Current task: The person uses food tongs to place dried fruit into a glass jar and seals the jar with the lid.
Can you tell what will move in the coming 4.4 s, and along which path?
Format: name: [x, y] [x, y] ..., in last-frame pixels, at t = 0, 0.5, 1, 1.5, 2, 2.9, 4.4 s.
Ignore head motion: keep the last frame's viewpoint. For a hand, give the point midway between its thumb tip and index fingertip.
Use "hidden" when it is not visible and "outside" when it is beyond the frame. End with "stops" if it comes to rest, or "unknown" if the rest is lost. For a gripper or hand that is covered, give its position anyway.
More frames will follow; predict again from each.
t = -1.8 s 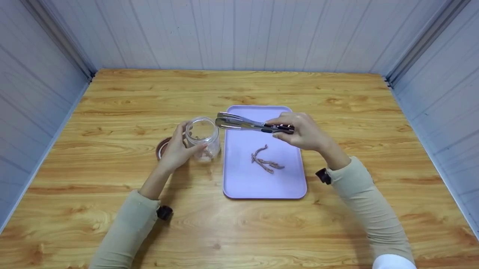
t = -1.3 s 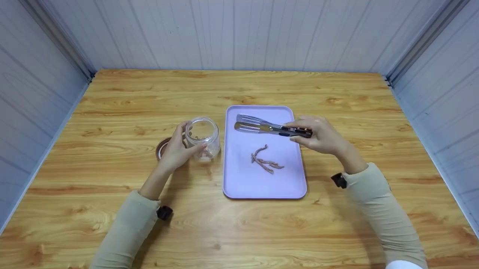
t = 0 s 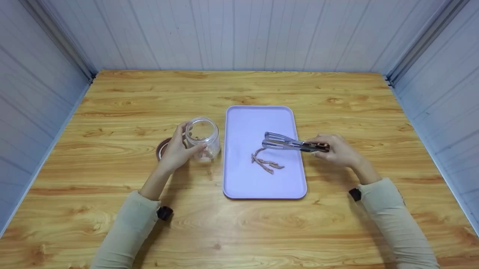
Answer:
metal food tongs: [295, 144] [295, 147] [295, 149] [296, 149] [298, 147] [303, 132] [281, 119]
curved dried fruit strip: [259, 151] [259, 151] [256, 149] [256, 146] [257, 143] [257, 129] [236, 118]
right hand: [306, 148] [305, 150] [305, 152] [306, 152] [310, 150] [316, 137] [296, 123]

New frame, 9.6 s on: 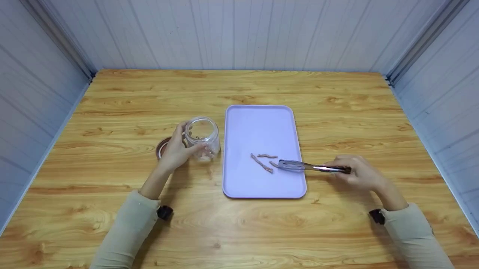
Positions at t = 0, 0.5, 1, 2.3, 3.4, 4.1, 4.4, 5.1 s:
metal food tongs: [314, 167] [314, 164] [313, 157] [295, 135] [261, 128] [243, 127] [247, 125] [276, 127]
short dried fruit strip: [275, 165] [275, 162] [273, 153] [252, 132] [219, 125] hidden hidden hidden
right hand: [326, 170] [326, 168] [324, 160] [308, 139] [276, 131] [257, 129] [260, 128] [290, 129]

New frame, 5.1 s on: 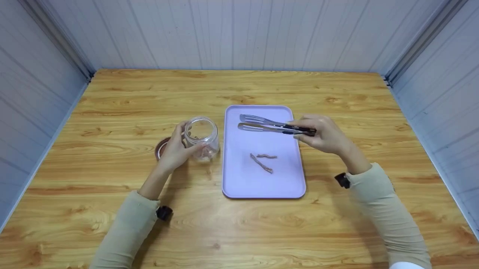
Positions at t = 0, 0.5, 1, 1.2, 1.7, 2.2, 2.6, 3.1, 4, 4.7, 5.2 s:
metal food tongs: [275, 127] [299, 132] [303, 148] [302, 153] [302, 156] [302, 157] [302, 158] [304, 154] [302, 140] [292, 129] [282, 122]
thin dried fruit strip: [266, 155] [266, 155] [266, 155] [266, 155] [266, 155] [265, 155] [265, 153] [265, 151] [262, 135] [249, 124] [238, 117]
right hand: [289, 129] [312, 136] [315, 151] [314, 156] [315, 158] [315, 160] [314, 160] [317, 158] [315, 145] [305, 133] [295, 126]

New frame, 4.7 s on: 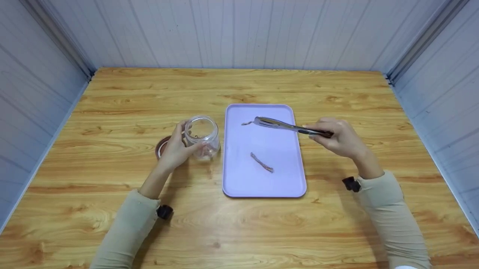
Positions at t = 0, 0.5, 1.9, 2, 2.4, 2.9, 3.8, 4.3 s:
metal food tongs: [293, 128] [282, 121] [241, 122] [241, 122] [252, 118] [269, 118] [290, 138] [295, 150]
thin dried fruit strip: [249, 123] [238, 116] [200, 120] hidden hidden hidden hidden hidden
right hand: [306, 132] [296, 125] [255, 125] [255, 125] [265, 122] [281, 123] [300, 143] [306, 153]

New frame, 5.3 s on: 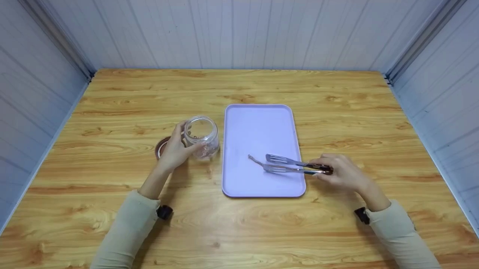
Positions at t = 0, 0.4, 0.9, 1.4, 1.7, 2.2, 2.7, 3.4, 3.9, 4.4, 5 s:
metal food tongs: [297, 167] [298, 167] [298, 167] [299, 163] [301, 158] [302, 148] [297, 138] [285, 128] [274, 123] [261, 121] [245, 127]
long dried fruit strip: [260, 163] [260, 163] [259, 163] [260, 158] [260, 152] [261, 141] [255, 132] [241, 122] [230, 119] [216, 119] [208, 130]
right hand: [310, 168] [309, 170] [311, 169] [312, 166] [313, 162] [315, 153] [309, 143] [298, 132] [288, 127] [276, 124] [260, 130]

